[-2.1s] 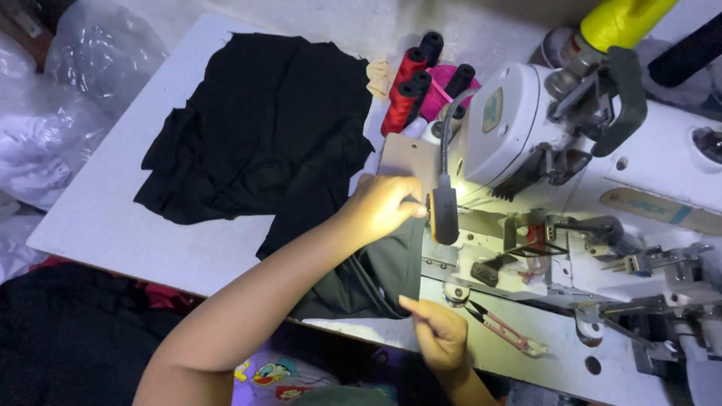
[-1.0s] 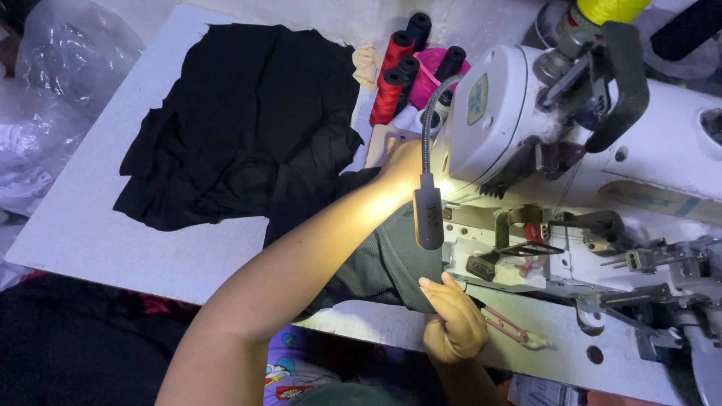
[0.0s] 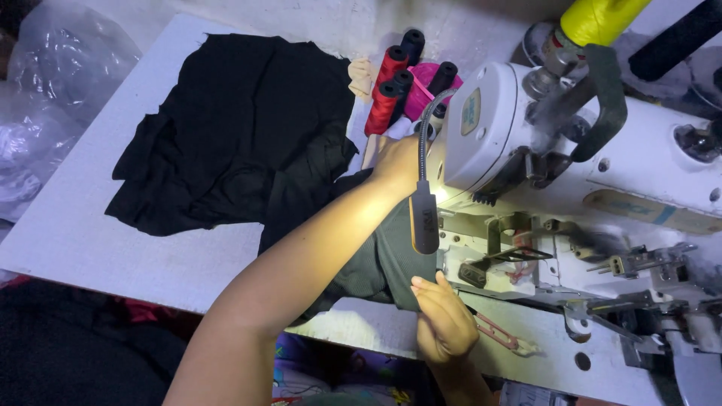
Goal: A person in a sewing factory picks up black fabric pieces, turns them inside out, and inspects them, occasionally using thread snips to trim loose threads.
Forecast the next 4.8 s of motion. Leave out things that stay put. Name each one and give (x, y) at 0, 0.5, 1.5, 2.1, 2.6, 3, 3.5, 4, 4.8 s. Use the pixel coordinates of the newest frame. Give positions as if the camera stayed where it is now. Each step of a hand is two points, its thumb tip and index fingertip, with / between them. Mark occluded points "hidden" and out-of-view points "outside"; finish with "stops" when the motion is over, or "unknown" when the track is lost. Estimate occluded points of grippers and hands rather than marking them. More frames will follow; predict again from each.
black garment with white logo: (367, 248) (357, 252) (359, 262) (358, 235) (363, 246) (365, 237) (363, 241) (367, 252) (354, 234)
left hand: (431, 162)/(431, 171) (429, 184)/(433, 154) (403, 239)/(408, 206) (400, 255)/(399, 256) (345, 257)/(353, 284) (377, 208)/(377, 226) (400, 240)/(385, 236) (343, 253)/(360, 268) (372, 239)/(398, 231)
right hand: (431, 304)/(416, 298) (423, 281)/(421, 283) (412, 318)/(406, 316) (420, 292)/(416, 291) (421, 346)/(408, 338) (415, 289)/(416, 285) (417, 268)/(421, 267) (416, 350)/(413, 351) (421, 277)/(421, 278)

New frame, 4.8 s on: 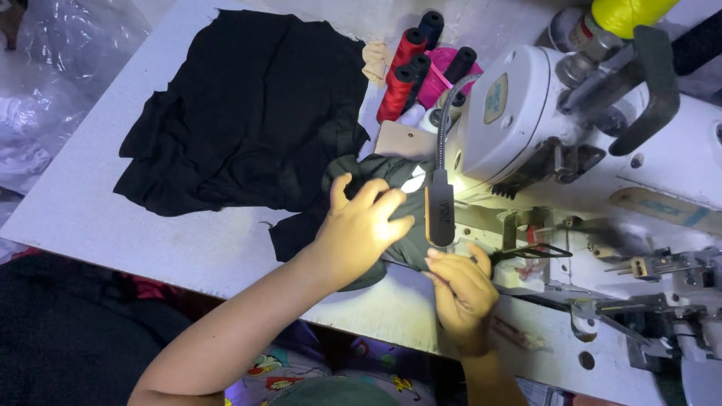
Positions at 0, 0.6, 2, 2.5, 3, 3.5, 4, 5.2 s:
black garment with white logo: (361, 220) (361, 221) (354, 243) (359, 245) (361, 237) (365, 242) (362, 223) (357, 197)
left hand: (379, 227)/(407, 219) (401, 211)/(388, 197) (414, 255)/(418, 217) (412, 204)/(424, 178) (399, 211)/(386, 207) (360, 261)/(375, 265) (371, 240)/(387, 246) (417, 219)/(420, 194)
right hand: (428, 267)/(428, 268) (434, 239)/(438, 242) (430, 307)/(416, 303) (423, 280)/(421, 282) (429, 250)/(429, 247) (426, 341)/(416, 341) (437, 303)/(424, 304) (568, 268)/(573, 259)

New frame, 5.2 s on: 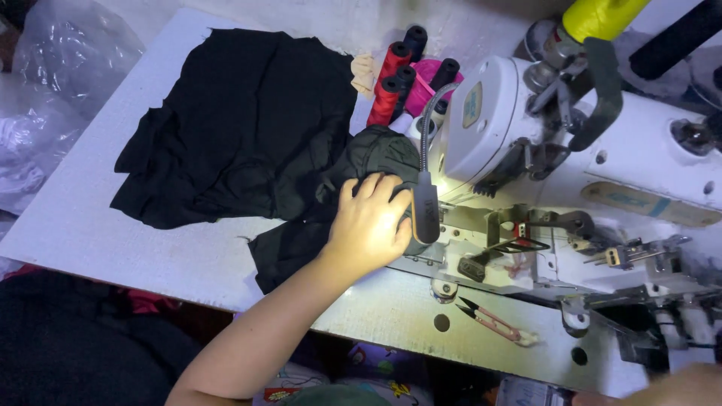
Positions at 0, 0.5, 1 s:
left hand: (405, 222)/(407, 199) (402, 215)/(402, 198) (394, 195)/(399, 197)

